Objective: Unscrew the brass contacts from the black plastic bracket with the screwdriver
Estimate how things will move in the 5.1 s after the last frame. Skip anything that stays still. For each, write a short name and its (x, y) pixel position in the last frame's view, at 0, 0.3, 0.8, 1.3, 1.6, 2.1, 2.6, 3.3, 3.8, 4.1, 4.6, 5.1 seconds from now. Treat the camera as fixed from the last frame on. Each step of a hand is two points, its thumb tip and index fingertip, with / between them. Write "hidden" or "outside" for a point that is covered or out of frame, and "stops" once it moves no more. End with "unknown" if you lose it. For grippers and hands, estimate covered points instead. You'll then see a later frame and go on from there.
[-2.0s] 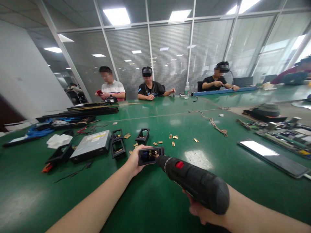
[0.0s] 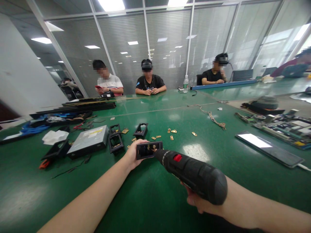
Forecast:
black cordless screwdriver: (193, 175) (194, 175) (194, 175) (195, 175) (194, 175) (194, 174) (194, 174) (194, 178) (192, 183) (192, 185) (191, 185) (192, 181)
right hand: (188, 199)/(185, 186) (190, 201)/(187, 190) (189, 199)/(187, 187) (188, 200)/(186, 183) (189, 200)/(187, 187) (189, 200)/(189, 191) (188, 200)/(186, 185) (189, 204)/(194, 202) (186, 208)/(179, 201) (186, 210)/(178, 200) (188, 210)/(176, 201) (189, 207)/(185, 197)

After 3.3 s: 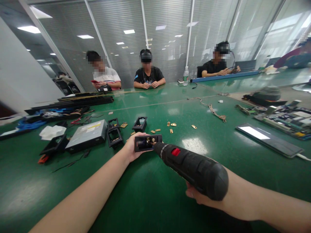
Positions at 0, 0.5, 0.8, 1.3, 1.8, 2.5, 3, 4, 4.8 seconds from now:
black cordless screwdriver: (193, 170) (192, 174) (191, 176) (190, 176) (191, 172) (192, 167) stops
right hand: (189, 195)/(193, 193) (185, 198)/(178, 191) (185, 200)/(177, 191) (187, 200)/(176, 192) (189, 197)/(184, 188) (187, 194)/(197, 191) (188, 192)/(194, 191) (187, 193)/(192, 191) (188, 193)/(192, 189)

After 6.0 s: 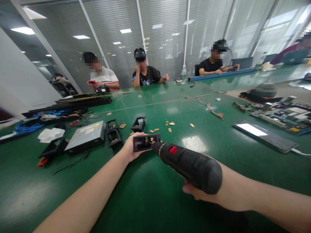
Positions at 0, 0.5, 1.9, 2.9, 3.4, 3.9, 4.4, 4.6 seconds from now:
right hand: (186, 189)/(189, 187) (185, 189)/(189, 186) (186, 190)/(191, 187) (185, 191)/(190, 186) (186, 203)/(170, 166) (183, 200)/(177, 178) (184, 200)/(178, 176) (184, 201)/(183, 182)

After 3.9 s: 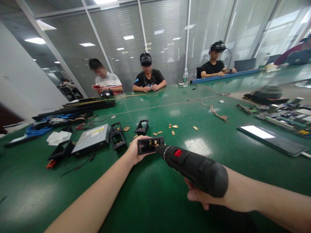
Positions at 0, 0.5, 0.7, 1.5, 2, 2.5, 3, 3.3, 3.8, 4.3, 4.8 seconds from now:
right hand: (189, 204)/(182, 182) (190, 204)/(183, 180) (190, 205)/(188, 185) unknown

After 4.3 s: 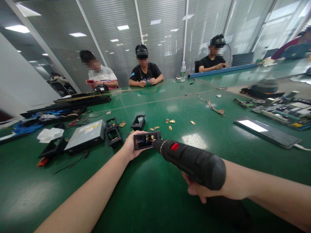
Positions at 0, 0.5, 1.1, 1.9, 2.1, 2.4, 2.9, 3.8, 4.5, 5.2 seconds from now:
right hand: (188, 203)/(188, 186) (190, 198)/(180, 172) (188, 202)/(168, 160) (190, 207)/(167, 167) (188, 205)/(170, 175) (192, 206)/(187, 188) (190, 207)/(172, 174) (194, 211)/(181, 178) (196, 211)/(185, 188) (196, 212)/(175, 175)

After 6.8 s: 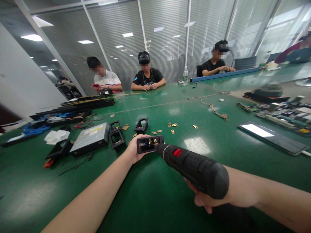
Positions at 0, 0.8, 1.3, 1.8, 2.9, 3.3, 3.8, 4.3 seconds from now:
right hand: (199, 221)/(181, 185) (199, 218)/(186, 187) (200, 218)/(194, 193) (198, 214)/(191, 195) (195, 215)/(195, 200) (198, 218)/(197, 203) (195, 216)/(195, 199) (196, 216)/(197, 203)

